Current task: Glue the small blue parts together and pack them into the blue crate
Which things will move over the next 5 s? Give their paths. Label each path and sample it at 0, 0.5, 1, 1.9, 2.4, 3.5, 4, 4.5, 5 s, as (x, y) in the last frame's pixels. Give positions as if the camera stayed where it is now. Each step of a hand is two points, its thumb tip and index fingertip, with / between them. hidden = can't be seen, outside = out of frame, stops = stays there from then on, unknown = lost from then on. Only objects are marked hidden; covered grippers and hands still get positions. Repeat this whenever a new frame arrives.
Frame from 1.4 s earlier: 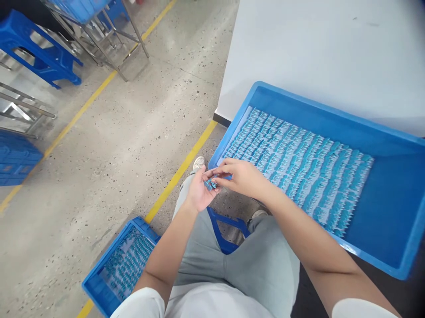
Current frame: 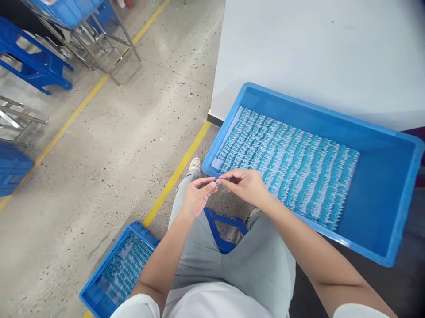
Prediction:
handful of small blue parts: (206, 188) (204, 188) (202, 187) (202, 189) (201, 190) (206, 197) (203, 191) (198, 191) (194, 191)
small blue part: (217, 181) (224, 183) (222, 161) hidden hidden hidden hidden hidden hidden
small blue part: hidden hidden hidden hidden hidden hidden hidden (220, 183) (222, 165)
left hand: (214, 183)/(213, 178) (216, 181)/(214, 178) (202, 175)/(209, 178) (203, 178)/(209, 180) (201, 177)/(208, 180) (214, 187)/(218, 182) (219, 191)/(217, 175) (215, 186)/(214, 179) (208, 181)/(209, 177)
right hand: (219, 181)/(219, 181) (217, 184)/(214, 187) (219, 163)/(218, 162) (219, 162)/(221, 162) (219, 162)/(221, 162) (218, 190)/(216, 190) (219, 189)/(214, 190) (220, 185)/(215, 180) (222, 166)/(222, 165)

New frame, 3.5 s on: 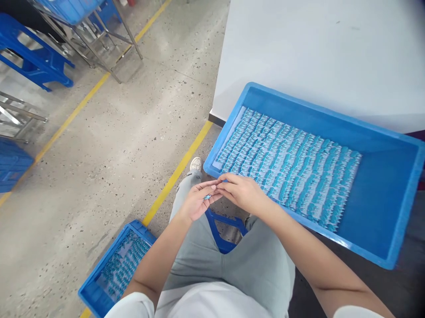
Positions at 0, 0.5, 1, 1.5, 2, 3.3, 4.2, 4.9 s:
handful of small blue parts: (207, 196) (205, 190) (200, 190) (195, 190) (191, 191) (197, 188) (209, 199) hidden
small blue part: hidden hidden (222, 182) (224, 164) hidden hidden hidden hidden
small blue part: hidden hidden hidden hidden hidden hidden (209, 189) (216, 180)
left hand: (216, 186)/(220, 181) (220, 190)/(219, 175) (217, 186)/(216, 179) (209, 181)/(210, 176) (197, 180)/(197, 176) (194, 175)/(205, 171) (210, 181)/(219, 186) (216, 183)/(215, 176)
right hand: (220, 189)/(218, 190) (221, 189)/(216, 189) (221, 185)/(217, 179) (223, 165)/(223, 165) (218, 165)/(220, 164) (217, 173)/(213, 168) (213, 193)/(215, 195) (219, 184)/(219, 180)

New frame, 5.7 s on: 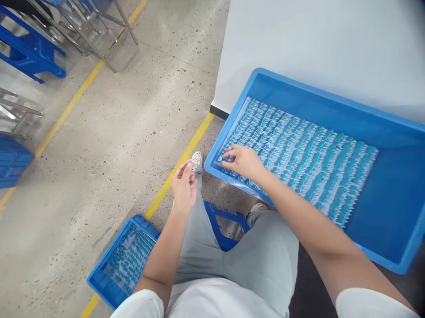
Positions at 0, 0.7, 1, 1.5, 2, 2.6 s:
left hand: (192, 164)/(192, 161) (183, 169)/(182, 168) (183, 170)/(182, 169) (185, 171)/(184, 170) (187, 173)/(186, 172) (235, 201)/(244, 198)
right hand: (222, 162)/(222, 160) (218, 166)/(222, 165) (218, 167)/(222, 165) (218, 165)/(222, 165) (217, 165)/(221, 164) (273, 243)/(272, 226)

